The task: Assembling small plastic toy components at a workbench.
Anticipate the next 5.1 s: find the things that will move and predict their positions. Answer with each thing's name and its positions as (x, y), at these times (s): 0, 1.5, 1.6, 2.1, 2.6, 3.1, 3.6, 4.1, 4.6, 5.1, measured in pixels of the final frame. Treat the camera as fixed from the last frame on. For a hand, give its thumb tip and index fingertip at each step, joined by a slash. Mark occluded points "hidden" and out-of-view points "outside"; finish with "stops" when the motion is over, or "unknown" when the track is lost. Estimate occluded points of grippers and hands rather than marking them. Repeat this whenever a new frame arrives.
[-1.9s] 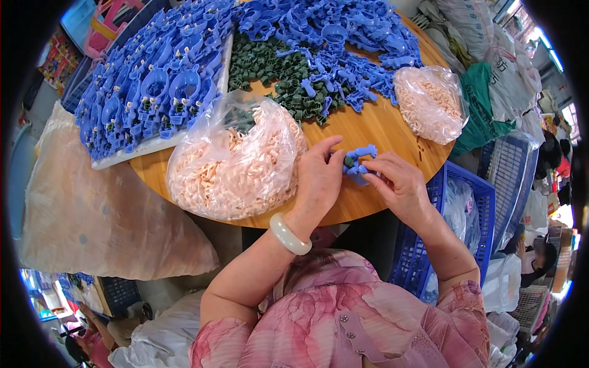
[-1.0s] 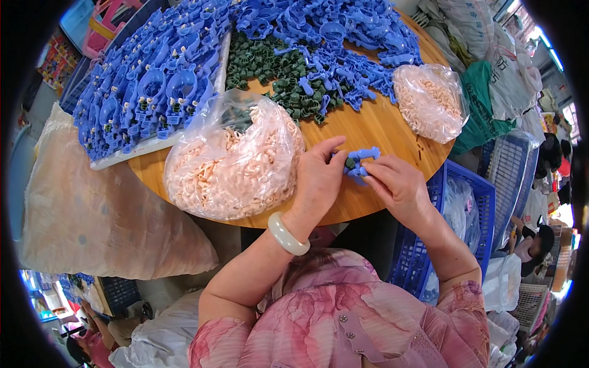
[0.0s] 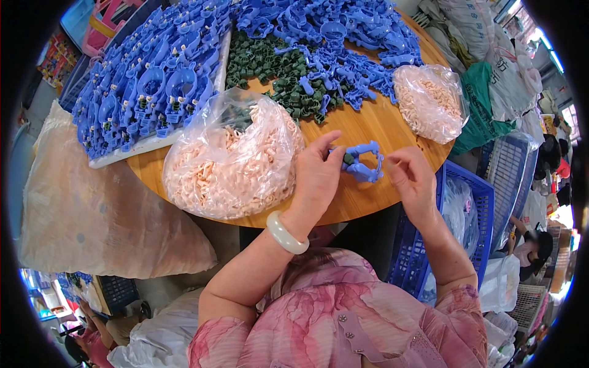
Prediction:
blue ring-shaped toy assembly with dark green insert: (361, 162) (369, 168) (368, 168) (367, 168) (366, 168) (367, 162) (371, 161) (370, 161) (372, 163) (372, 151)
left hand: (342, 147)/(341, 134) (352, 159)/(358, 156) (352, 159)/(358, 156) (351, 161)/(357, 154) (347, 159)/(352, 152) (351, 157)/(352, 148) (358, 158)/(357, 147) (355, 157)/(356, 147) (353, 160)/(360, 145) (344, 169)/(356, 142)

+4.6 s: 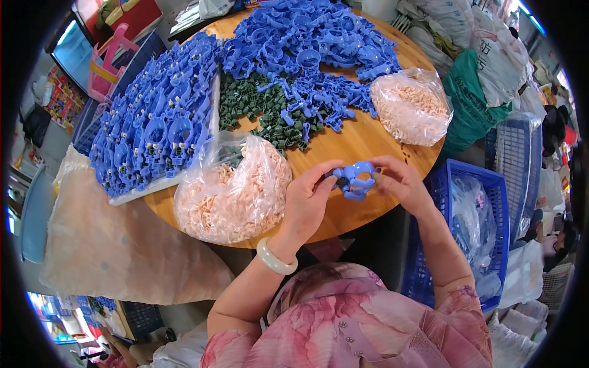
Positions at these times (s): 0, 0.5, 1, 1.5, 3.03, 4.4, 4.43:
blue ring-shaped toy assembly with dark green insert: (354, 179) (350, 169) (347, 171) (347, 175) (193, 102) (172, 52) (172, 52)
left hand: (334, 180)/(339, 164) (326, 189)/(332, 163) (327, 193)/(328, 175) (327, 192)/(329, 173) (182, 108)/(182, 97) (175, 62)/(174, 61) (176, 62)/(176, 63)
right hand: (377, 178)/(373, 164) (368, 188)/(367, 178) (364, 189)/(365, 179) (364, 190)/(366, 179) (373, 165)/(370, 165) (379, 168)/(374, 166) (379, 168)/(375, 167)

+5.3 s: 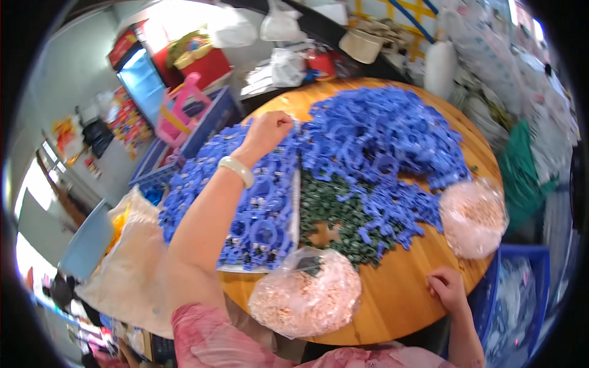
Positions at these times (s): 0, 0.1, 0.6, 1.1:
blue plastic ring piece: (385, 167) (385, 167) (384, 167) (416, 269)
left hand: (291, 126)/(291, 126) (329, 140)/(330, 140) (375, 172)/(378, 170) (398, 276)/(403, 272)
right hand: (431, 280)/(428, 280) (430, 278)/(426, 278) (428, 279)/(424, 278) (432, 268)/(425, 258)

